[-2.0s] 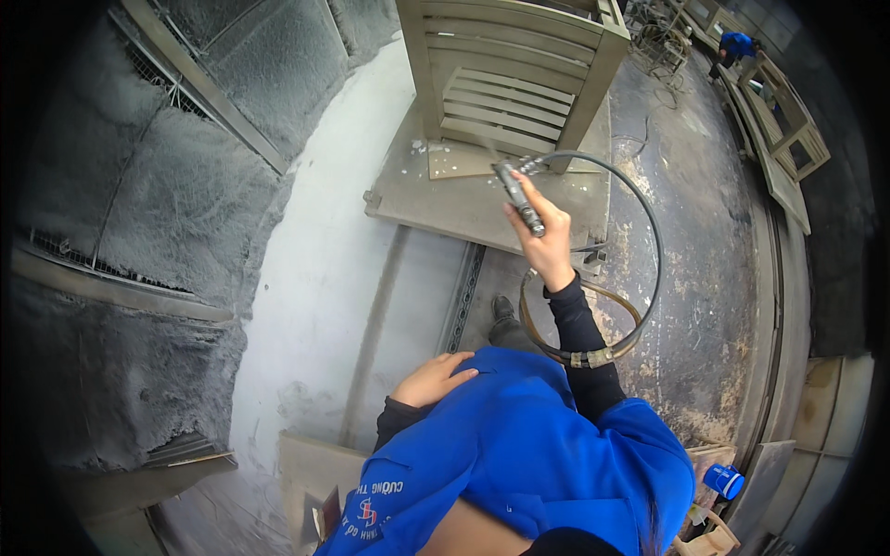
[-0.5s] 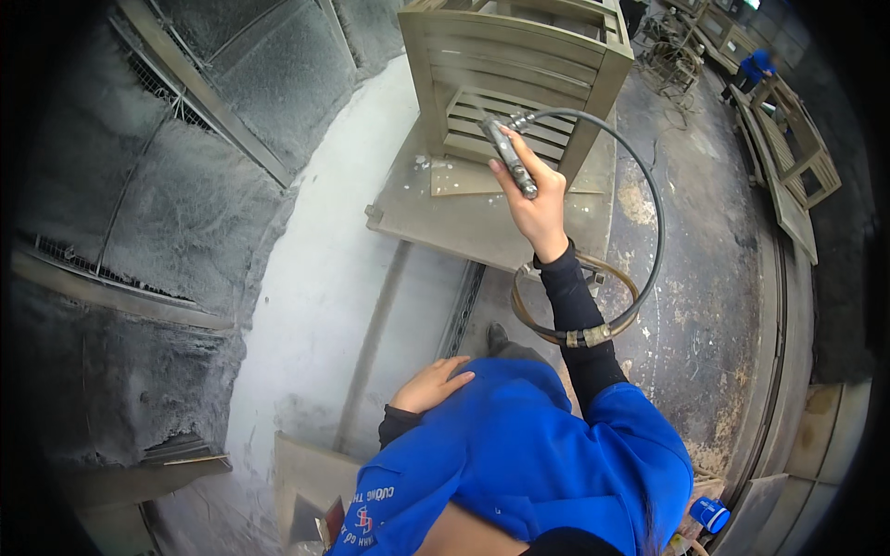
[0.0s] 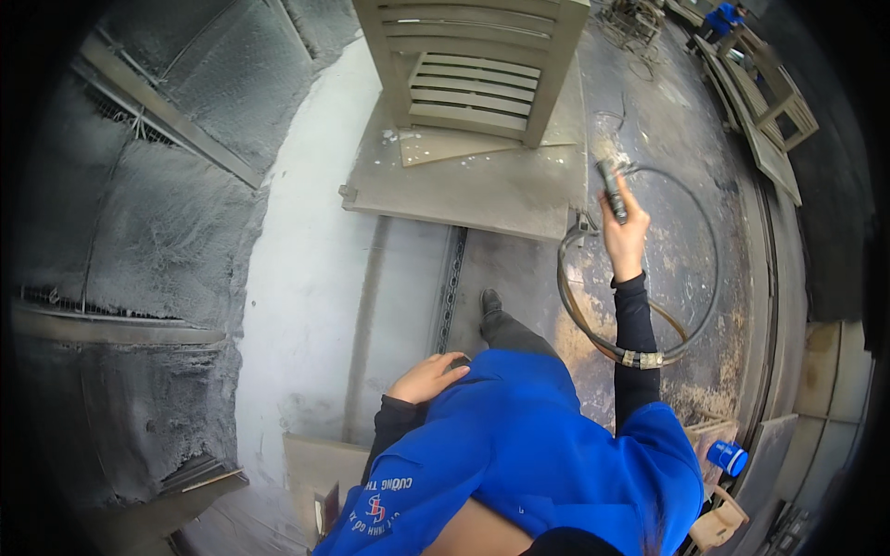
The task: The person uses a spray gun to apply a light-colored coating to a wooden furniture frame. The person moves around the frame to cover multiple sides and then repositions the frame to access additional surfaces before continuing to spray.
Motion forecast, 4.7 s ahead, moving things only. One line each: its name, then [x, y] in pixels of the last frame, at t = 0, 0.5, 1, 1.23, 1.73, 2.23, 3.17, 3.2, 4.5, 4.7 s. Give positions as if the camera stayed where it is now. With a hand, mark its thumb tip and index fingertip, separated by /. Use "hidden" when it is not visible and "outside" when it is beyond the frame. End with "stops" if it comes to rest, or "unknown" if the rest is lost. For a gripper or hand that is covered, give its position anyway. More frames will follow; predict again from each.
metal spray gun with hose: [612, 186] [602, 227] [673, 230] [705, 238] [727, 204] [723, 156] [698, 157] [698, 158] [713, 105] [718, 67]
slatted wooden furniture frame: [473, 58] [473, 58] [473, 58] [473, 58] [483, 36] [473, 38] [470, 36] [468, 36] [524, 15] [524, 15]
gray rectangular turntable platform: [466, 156] [466, 156] [466, 156] [466, 156] [606, 75] [599, 65] [577, 65] [575, 66] [534, 101] [534, 101]
left hand: [467, 369]/[461, 354] [535, 349]/[519, 337] [645, 275]/[626, 268] [607, 204]/[580, 192] outside outside outside outside [679, 151]/[661, 155] [680, 138]/[664, 140]
right hand: [601, 193]/[615, 170] [597, 234]/[600, 213] [676, 244]/[670, 213] [708, 251]/[702, 226] [726, 209]/[726, 197] [723, 160]/[721, 151] [695, 160]/[696, 148] [695, 161]/[696, 149] [720, 111]/[707, 97] [723, 75]/[715, 61]

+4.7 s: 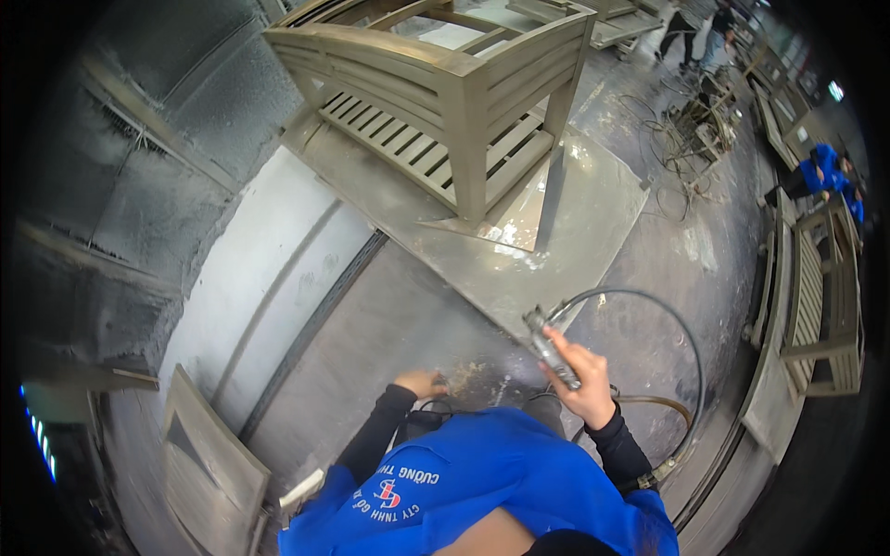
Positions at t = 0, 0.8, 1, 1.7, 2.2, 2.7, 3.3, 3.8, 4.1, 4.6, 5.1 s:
metal spray gun with hose: [549, 347] [712, 248] [700, 224] [681, 193] [703, 183] [709, 157] [698, 164] [735, 129] [701, 164] [689, 160] [626, 195]
left hand: [447, 389]/[436, 374] [586, 356]/[561, 355] [606, 305]/[583, 305] [641, 297]/[626, 302] [657, 333]/[654, 335] [685, 332]/[678, 348] [688, 331]/[685, 359] [672, 328]/[674, 353] [683, 316]/[672, 334] [668, 337]/[656, 349] [618, 358]/[608, 368]
right hand: [544, 370]/[548, 332] [710, 267]/[711, 236] [703, 244]/[699, 215] [681, 203]/[674, 185] [706, 185]/[697, 176] [712, 158]/[703, 151] [702, 162]/[695, 169] [756, 144]/[731, 127] [708, 167]/[694, 163] [698, 166]/[680, 157] [629, 205]/[616, 181]

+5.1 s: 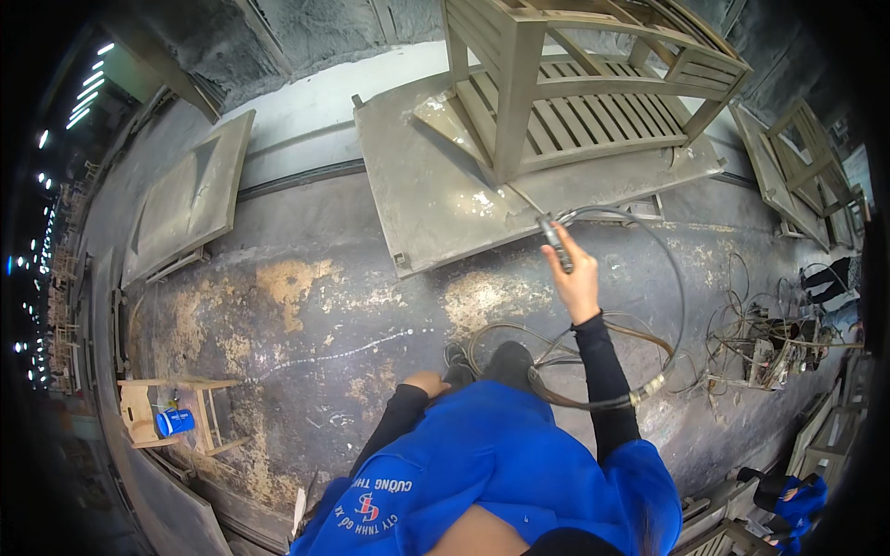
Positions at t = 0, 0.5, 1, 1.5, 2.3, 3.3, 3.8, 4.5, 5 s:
metal spray gun with hose: [553, 240] [531, 245] [531, 246] [562, 182] [569, 152] [792, 218] [746, 236] [674, 170] [740, 200]
slatted wooden furniture frame: [581, 81] [581, 81] [581, 81] [581, 81] [581, 81] [581, 81] [581, 81] [627, 69] [626, 94]
gray rectangular turntable platform: [528, 160] [528, 160] [528, 160] [528, 160] [528, 160] [528, 160] [528, 160] [593, 160] [599, 173]
left hand: [449, 388]/[438, 387] [447, 366]/[443, 366] [435, 337]/[432, 338] [436, 347]/[433, 346] [423, 280]/[418, 271] [563, 239]/[553, 231] [547, 182]/[535, 174] [602, 13]/[588, 7] [563, 13]/[566, 9]
right hand: [542, 249]/[559, 221] [519, 246]/[530, 235] [522, 245]/[531, 239] [551, 190]/[560, 173] [560, 161]/[575, 148] [793, 219]/[782, 222] [751, 231]/[741, 239] [675, 175]/[671, 167] [738, 200]/[738, 197]

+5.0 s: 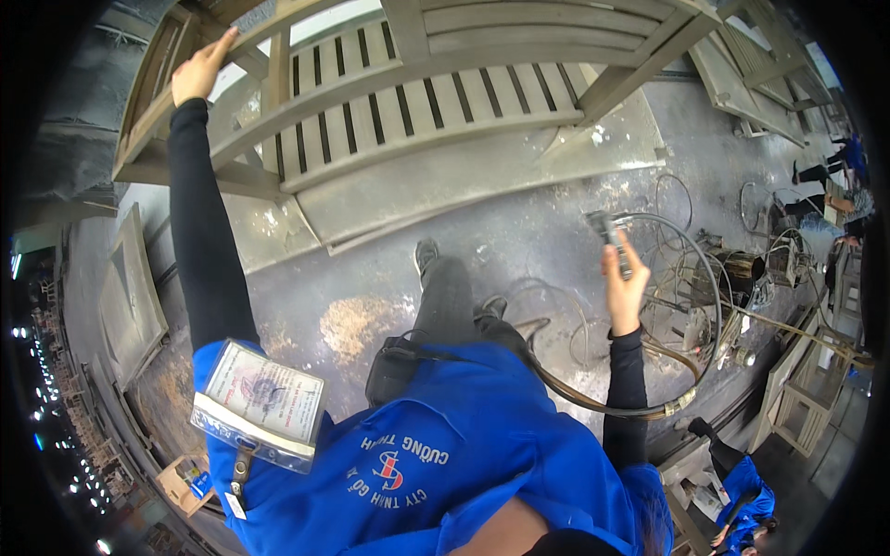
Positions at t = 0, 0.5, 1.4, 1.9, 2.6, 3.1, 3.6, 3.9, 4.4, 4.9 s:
metal spray gun with hose: [612, 240] [618, 292] hidden outside outside outside outside outside outside outside
slatted wooden furniture frame: [403, 69] [398, 80] [396, 58] [405, 46] stops
gray rectangular turntable platform: [438, 153] [432, 160] [417, 92] stops
left hand: [222, 52]/[233, 32] [209, 61]/[229, 34] [249, 68]/[237, 96] [324, 24]/[312, 33] [321, 38]/[311, 53] [319, 34]/[309, 53] [317, 31]/[309, 50] stops
right hand: [602, 248]/[611, 229] [618, 288]/[617, 289] unknown

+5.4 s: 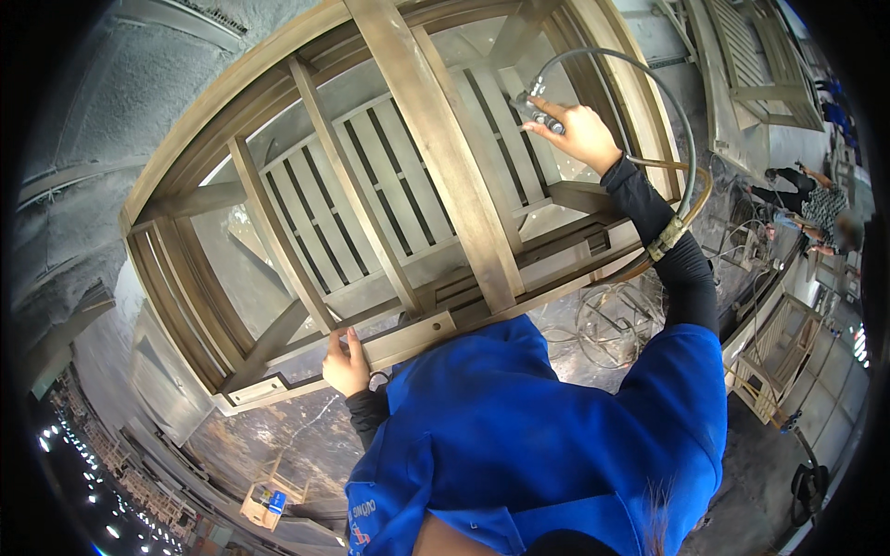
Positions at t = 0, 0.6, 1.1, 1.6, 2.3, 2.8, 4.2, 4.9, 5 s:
metal spray gun with hose: [537, 111] [529, 109] [550, 165] [558, 154] [556, 133] [449, 273] [450, 251] [363, 261] [362, 280]
slatted wooden furniture frame: [389, 188] [391, 182] [409, 180] [411, 176] [368, 223] [307, 257] [306, 282] [290, 295] [293, 283]
left hand: [350, 328]/[348, 333] [348, 331]/[345, 335] [340, 338]/[343, 354] [337, 339]/[342, 346] [355, 324]/[352, 330] [334, 342]/[329, 340] [345, 340]/[340, 342] [273, 270]/[268, 261] [266, 264]/[265, 260]
right hand: [527, 130]/[535, 111] [519, 125]/[529, 109] [540, 174]/[551, 170] [546, 159]/[554, 158] [554, 151]/[552, 122] [437, 289]/[459, 258] [437, 266]/[453, 238] [354, 279]/[365, 244] [354, 295]/[366, 263]

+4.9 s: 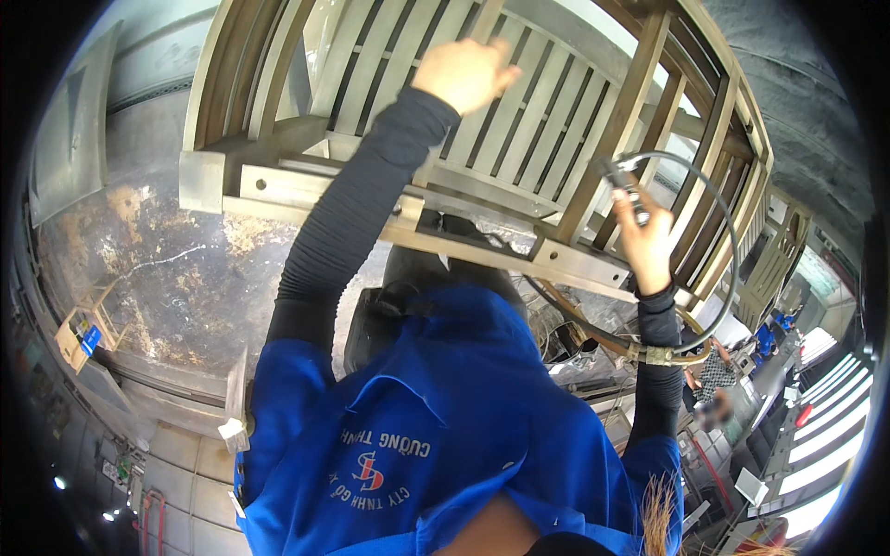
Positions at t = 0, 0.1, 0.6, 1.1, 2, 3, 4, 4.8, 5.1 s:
metal spray gun with hose: [626, 189] [588, 191] [596, 120] [553, 197] [561, 174] [597, 92] [412, 140] [411, 141] [456, 33]
slatted wooden furniture frame: [480, 118] [478, 110] [466, 101] [460, 105] [475, 135] [474, 114] [453, 95] [441, 89] [434, 87]
left hand: [514, 85]/[496, 66] [483, 64]/[462, 55] [466, 72]/[441, 73] [468, 69]/[443, 67] [364, 34]/[353, 36] [310, 21]/[295, 36] [330, 27]/[319, 42] [332, 30]/[319, 36] [335, 28]/[316, 25]
right hand: [612, 194]/[626, 177] [577, 196]/[591, 180] [577, 124]/[599, 112] [542, 199]/[557, 186] [552, 179]/[562, 163] [588, 99]/[591, 89] [400, 150]/[415, 142] [399, 147]/[414, 130] [433, 42]/[452, 34]

